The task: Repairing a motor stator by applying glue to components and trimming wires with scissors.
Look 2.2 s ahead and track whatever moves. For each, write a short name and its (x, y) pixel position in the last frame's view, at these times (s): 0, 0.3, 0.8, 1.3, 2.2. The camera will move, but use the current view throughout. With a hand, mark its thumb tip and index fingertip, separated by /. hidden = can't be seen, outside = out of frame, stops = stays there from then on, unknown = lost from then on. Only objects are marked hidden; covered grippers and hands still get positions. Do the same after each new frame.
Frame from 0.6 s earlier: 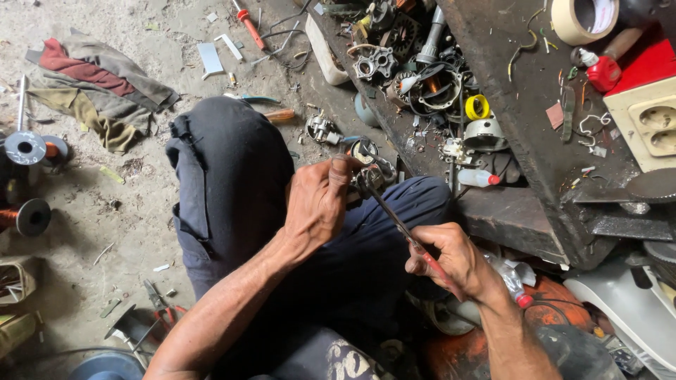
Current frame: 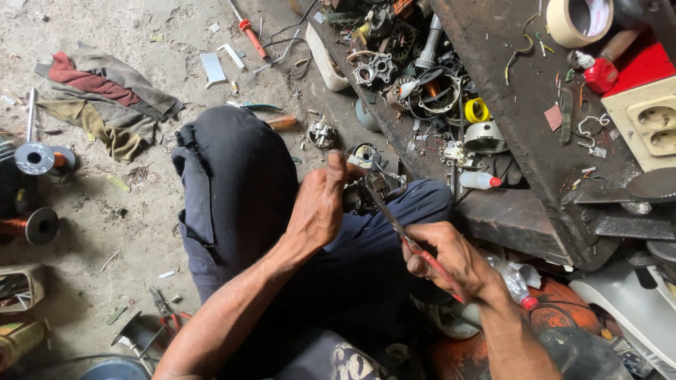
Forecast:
red-handled scissors: (413, 244) (418, 251) (371, 273) (404, 274) (404, 274)
small motor stator with copper windings: (358, 193) (358, 188) (378, 172) (408, 188) (343, 165)
left hand: (333, 154)/(369, 178) (333, 148)/(374, 176) (386, 228)/(386, 137) (410, 215)/(407, 144) (376, 198)/(331, 121)
right hand: (402, 262)/(419, 269) (401, 278)/(416, 260) (380, 294)/(379, 275) (400, 220)/(411, 192) (375, 168)/(359, 153)

